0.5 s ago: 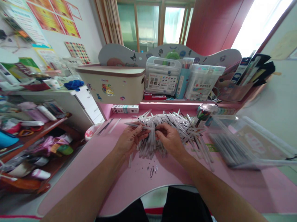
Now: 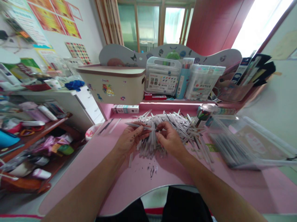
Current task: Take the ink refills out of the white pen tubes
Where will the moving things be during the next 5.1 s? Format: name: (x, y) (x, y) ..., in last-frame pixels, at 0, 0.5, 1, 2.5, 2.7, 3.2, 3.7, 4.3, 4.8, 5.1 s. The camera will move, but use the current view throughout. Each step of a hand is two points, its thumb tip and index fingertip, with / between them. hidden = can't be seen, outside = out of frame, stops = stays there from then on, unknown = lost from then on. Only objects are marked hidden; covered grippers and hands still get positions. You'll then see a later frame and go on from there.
white pen tube: (140, 126) (140, 127) (140, 127) (124, 120) (125, 120) (138, 126) (143, 131) (155, 135) stops
left hand: (145, 127)/(144, 126) (145, 127)/(144, 125) (144, 128)/(144, 126) (116, 117)/(115, 120) (118, 117)/(117, 120) (143, 125)/(141, 124) (148, 130)/(146, 130) (155, 137)/(156, 144) (154, 138)/(155, 144) (154, 138)/(154, 142)
right hand: (156, 132)/(157, 130) (158, 131)/(156, 132) (157, 131)/(155, 133) (136, 143)/(137, 145) (135, 145)/(135, 141) (158, 136)/(156, 130) (161, 132)/(161, 129) (167, 128)/(165, 128) (162, 131)/(160, 132) (162, 132)/(161, 133)

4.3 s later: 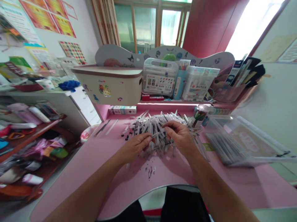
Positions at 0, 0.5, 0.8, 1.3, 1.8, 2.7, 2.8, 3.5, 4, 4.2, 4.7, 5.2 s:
white pen tube: (153, 136) (154, 136) (155, 135) (176, 121) (282, 111) hidden hidden hidden hidden hidden hidden hidden
white pen tube: hidden hidden hidden (124, 151) (126, 151) (120, 132) (118, 131) (111, 128) (121, 134) (124, 135) (132, 127) (151, 130)
black ink refill: hidden hidden hidden hidden hidden hidden hidden hidden hidden (171, 132) (183, 121) (167, 132)
left hand: (152, 138)/(154, 145) (152, 139)/(153, 145) (152, 139)/(152, 143) (131, 121)/(134, 120) (127, 142)/(127, 141) (123, 125)/(123, 123) (121, 125)/(120, 123) (118, 133)/(117, 133) (128, 131)/(127, 127) (128, 125)/(128, 123) (131, 125)/(132, 123) (138, 128)/(140, 127)
right hand: (165, 128)/(163, 128) (160, 132)/(158, 133) (160, 132)/(159, 133) (191, 119)/(191, 118) (282, 102)/outside unknown

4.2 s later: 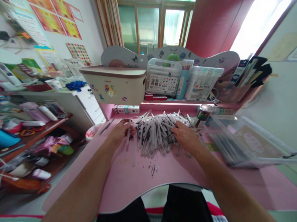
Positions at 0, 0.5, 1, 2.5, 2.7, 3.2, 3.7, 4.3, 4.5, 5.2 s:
white pen tube: (129, 133) (137, 125) (155, 129) (173, 131) (174, 134) (167, 133) (159, 135) stops
black ink refill: (174, 132) (186, 120) (170, 131) hidden hidden hidden hidden hidden hidden hidden
left hand: (132, 124)/(132, 122) (134, 124)/(136, 122) (141, 127)/(143, 126) (135, 127)/(136, 127) (124, 132)/(126, 132) (133, 132)/(135, 131) (147, 131)/(149, 128) (148, 134)/(150, 132) (148, 135)/(150, 132) (147, 132)/(145, 136)
right hand: (175, 132)/(173, 134) (187, 125)/(185, 125) (174, 130)/(170, 130) (175, 127)/(172, 129) (175, 126)/(172, 128) (167, 135)/(162, 132) (164, 141)/(162, 140) (164, 143)/(162, 140) (164, 142)/(163, 144) (164, 141)/(162, 140)

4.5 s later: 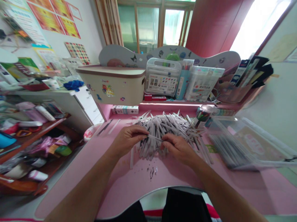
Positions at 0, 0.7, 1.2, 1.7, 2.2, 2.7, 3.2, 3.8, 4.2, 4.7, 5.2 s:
white pen tube: (158, 139) (157, 138) (158, 135) (158, 133) (159, 132) (157, 133) (155, 139) (175, 127) (171, 131) (175, 134) (169, 135)
left hand: (146, 137)/(149, 134) (146, 133)/(144, 138) (147, 135)/(146, 132) (146, 134)/(145, 131) (145, 133)/(145, 129) (142, 133)/(143, 129) (142, 136)/(143, 132) (124, 124)/(125, 122) (126, 130)/(127, 131) (130, 130)/(129, 131) (155, 140)/(156, 137)
right hand: (163, 143)/(161, 146) (163, 143)/(161, 142) (168, 138)/(164, 136) (168, 137)/(167, 135) (171, 133)/(170, 137) (168, 137)/(167, 137) (163, 146)/(160, 148) (173, 133)/(170, 133) (170, 136)/(168, 133) (170, 140)/(171, 137) (177, 133)/(173, 134)

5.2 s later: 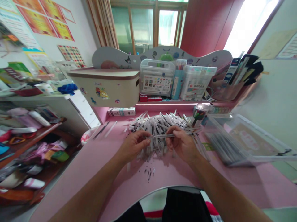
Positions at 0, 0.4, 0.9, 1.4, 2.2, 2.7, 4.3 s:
white pen tube: (165, 136) (163, 137) (160, 140) (159, 140) (155, 140) (217, 124) hidden
left hand: (151, 141)/(152, 138) (152, 143)/(153, 140) (152, 144)/(156, 141) (152, 144)/(156, 141) (145, 138)/(149, 136) (139, 130)/(137, 123) (127, 140)/(125, 142)
right hand: (172, 132)/(168, 134) (169, 134)/(166, 136) (168, 135)/(166, 137) (167, 135)/(166, 137) (167, 149)/(158, 149) (232, 134)/(224, 130) unknown

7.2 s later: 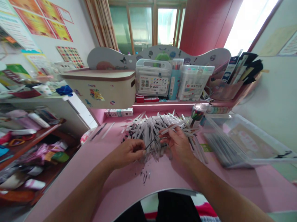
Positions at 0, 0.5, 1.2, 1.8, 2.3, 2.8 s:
white pen tube: (172, 128) (171, 128) (160, 136) (161, 135) (164, 133) (165, 133)
left hand: (145, 153)/(142, 155) (144, 152)/(141, 155) (154, 150)/(147, 145) (151, 147)/(148, 147) (122, 144)/(120, 145) (134, 140)/(134, 137)
right hand: (169, 129)/(169, 129) (167, 130)/(168, 130) (157, 142)/(157, 139) (159, 140)/(158, 139) (161, 139)/(161, 136) (160, 138)/(161, 135)

